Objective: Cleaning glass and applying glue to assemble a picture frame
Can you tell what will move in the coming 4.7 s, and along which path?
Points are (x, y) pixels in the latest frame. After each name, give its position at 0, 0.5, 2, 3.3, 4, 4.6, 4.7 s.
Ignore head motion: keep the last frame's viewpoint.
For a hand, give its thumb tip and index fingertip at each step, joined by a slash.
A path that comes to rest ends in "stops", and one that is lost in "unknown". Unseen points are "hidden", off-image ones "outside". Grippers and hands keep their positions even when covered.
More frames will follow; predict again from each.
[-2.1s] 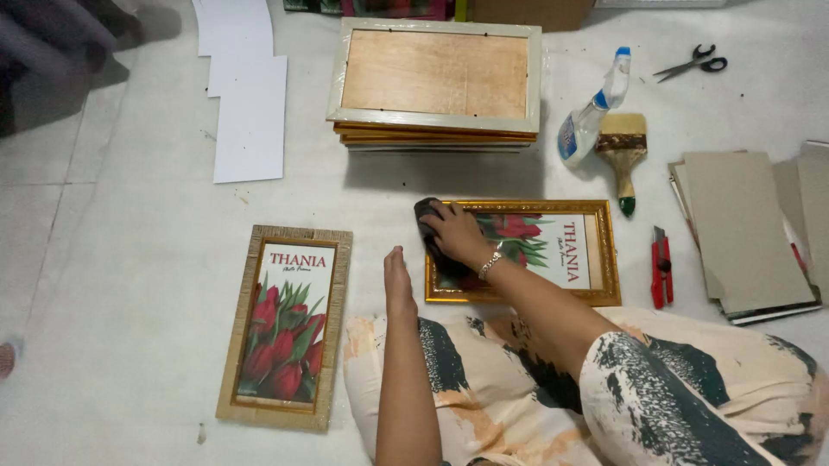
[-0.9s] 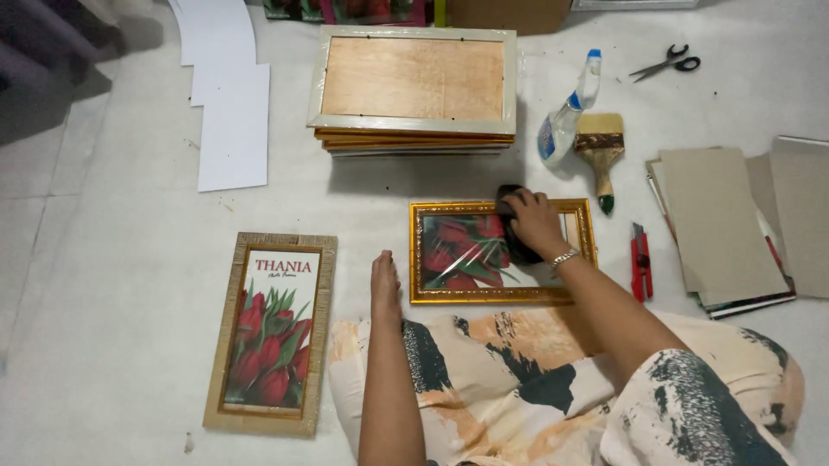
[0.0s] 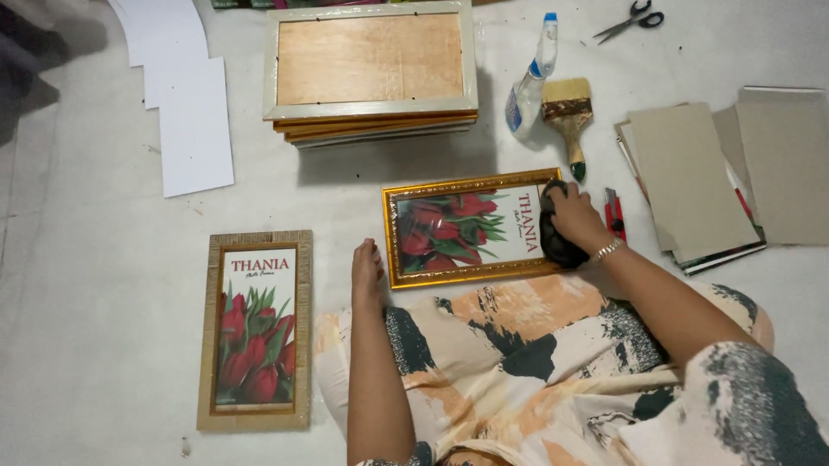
black cloth: (558, 227) (554, 266) (392, 239) (611, 244) (665, 228) (621, 212) (621, 212)
left hand: (367, 237)/(371, 240) (377, 238)/(375, 240) (381, 243)/(378, 247) (389, 243)/(375, 242) (390, 244)/(371, 240) (381, 235)/(368, 235) (381, 235)/(370, 230)
right hand: (556, 216)/(553, 195) (553, 249)/(555, 230) (411, 236)/(391, 210) (568, 211)/(573, 188) (576, 200)/(577, 174) (547, 210)/(550, 200) (545, 215)/(547, 200)

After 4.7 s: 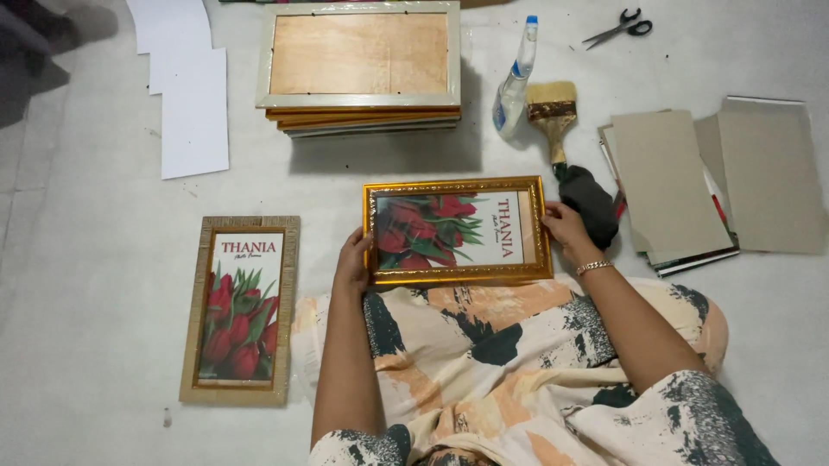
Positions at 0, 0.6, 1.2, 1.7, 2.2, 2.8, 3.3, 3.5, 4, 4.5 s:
gold picture frame with grey and wood back: (457, 230) (469, 198) (467, 231) (458, 223) stops
wide paintbrush with green-tipped handle: (553, 120) (553, 120) (553, 120) (553, 120) (553, 120) (548, 122) (556, 168) (555, 178) (563, 208) (551, 168)
left hand: (373, 231)/(364, 226) (357, 225)/(355, 209) (377, 253)/(369, 234) (369, 240)/(361, 224) (379, 248)/(358, 228) (420, 287)/(390, 228) stops
right hand: (537, 219)/(541, 204) (588, 190)/(582, 178) (562, 210)/(560, 209) (547, 219)/(550, 201) (538, 220)/(537, 207) (550, 177)/(552, 164) (573, 174)/(585, 167) (563, 187)/(574, 178) (561, 207)/(556, 189) (532, 164)/(548, 157)

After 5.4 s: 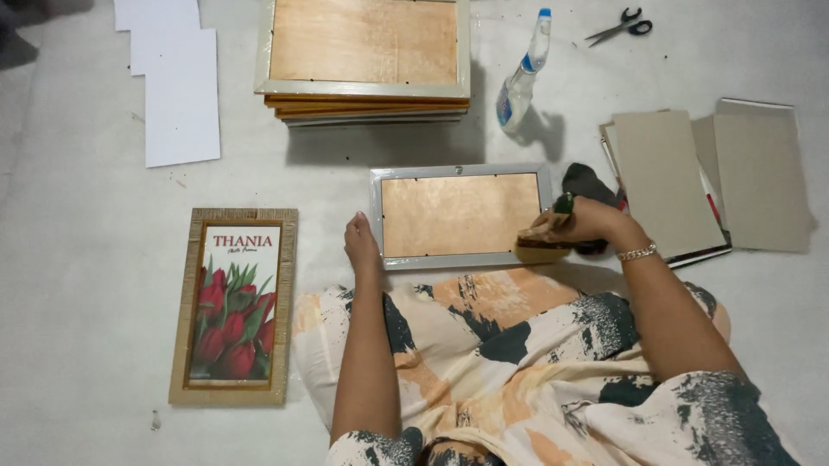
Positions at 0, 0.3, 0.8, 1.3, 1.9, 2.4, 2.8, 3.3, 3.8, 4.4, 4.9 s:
wide paintbrush with green-tipped handle: (547, 232) (435, 241) (423, 250) (414, 240) (408, 203) (423, 179) (558, 172) (432, 181) (448, 175) (480, 181) (403, 237)
left hand: (361, 213)/(363, 217) (326, 224)/(343, 220) (316, 233)/(333, 223) (317, 231)/(334, 222) (320, 230)/(336, 223) (317, 230)/(334, 224) (320, 229)/(337, 224) stops
right hand: (543, 241)/(539, 227) (436, 248)/(428, 234) (441, 252)/(438, 245) (405, 230)/(404, 226) (398, 193)/(409, 194) (426, 189)/(421, 176) (557, 181)/(569, 171) (447, 187)/(434, 175) (454, 183)/(449, 175) (482, 192)/(483, 178) (401, 232)/(390, 221)

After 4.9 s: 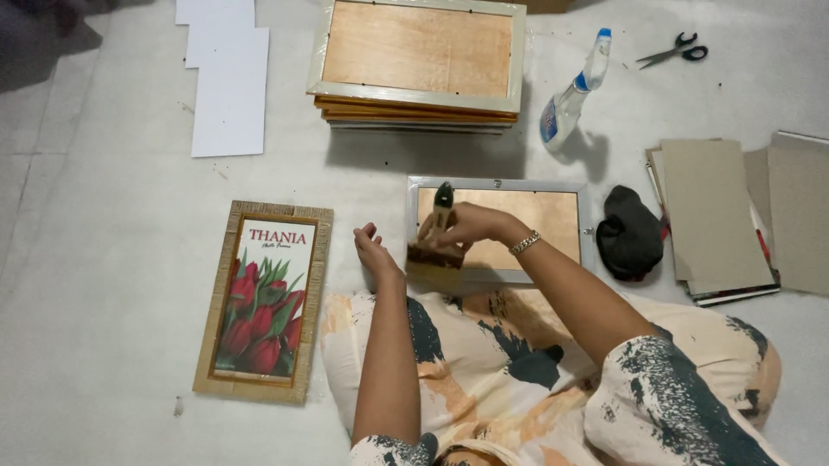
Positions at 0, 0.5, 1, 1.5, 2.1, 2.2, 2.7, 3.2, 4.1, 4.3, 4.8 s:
wide paintbrush with green-tipped handle: (437, 245) (430, 221) (458, 234) (506, 217) (538, 247) (556, 229) (576, 239) (576, 223) (492, 234) (501, 198) (460, 209)
right hand: (433, 239)/(422, 228) (427, 218)/(419, 205) (452, 232)/(446, 220) (509, 214)/(504, 201) (542, 240)/(532, 229) (557, 228)/(551, 216) (578, 236)/(572, 222) (576, 225)/(575, 213) (490, 229)/(485, 217) (492, 198)/(493, 191) (454, 214)/(450, 200)

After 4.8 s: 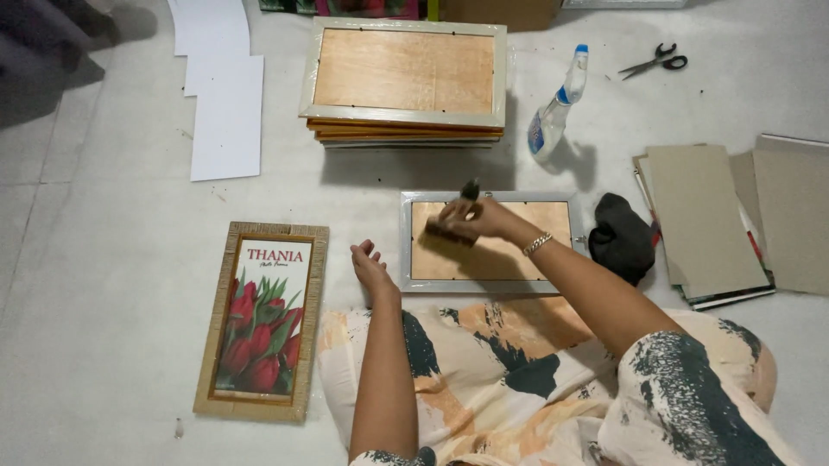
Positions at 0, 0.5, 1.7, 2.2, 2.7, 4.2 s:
wide paintbrush with green-tipped handle: (453, 224) (436, 238) (441, 249) (597, 238) (462, 254) (443, 213)
left hand: (352, 244)/(368, 239) (353, 244)/(369, 239) (357, 242)/(373, 239) (358, 247)/(375, 242) (362, 251)/(377, 247) (377, 241)/(390, 243)
right hand: (448, 229)/(444, 215) (432, 240)/(425, 227) (436, 250)/(438, 240) (584, 238)/(592, 237) (457, 258)/(460, 250) (447, 213)/(456, 204)

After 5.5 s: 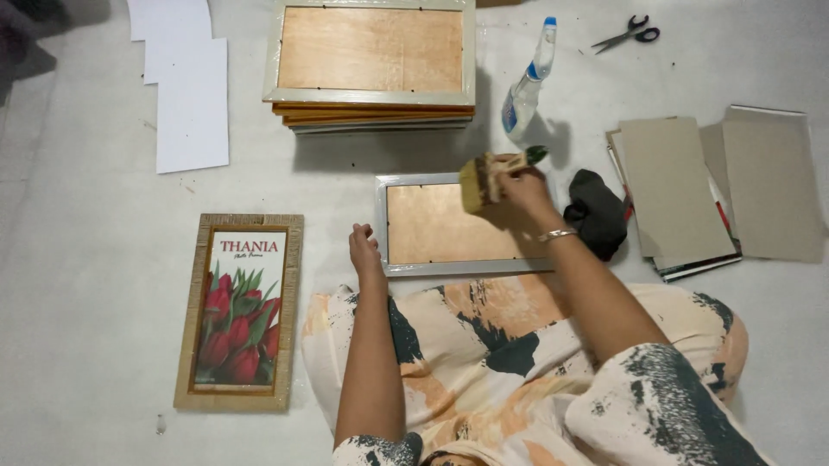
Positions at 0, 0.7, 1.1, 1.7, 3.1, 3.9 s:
black cloth: (596, 215) (596, 215) (596, 215) (600, 217) (578, 201) (578, 201)
wide paintbrush with green-tipped handle: (494, 176) (592, 139) (575, 114) (569, 129) stops
red utility knife: (630, 208) hidden hidden hidden (551, 227) (529, 248)
right hand: (490, 180)/(498, 180) (583, 149)/(583, 134) (579, 147)/(566, 139) (581, 198)/(596, 179) (547, 213)/(548, 212) (530, 248)/(530, 244)

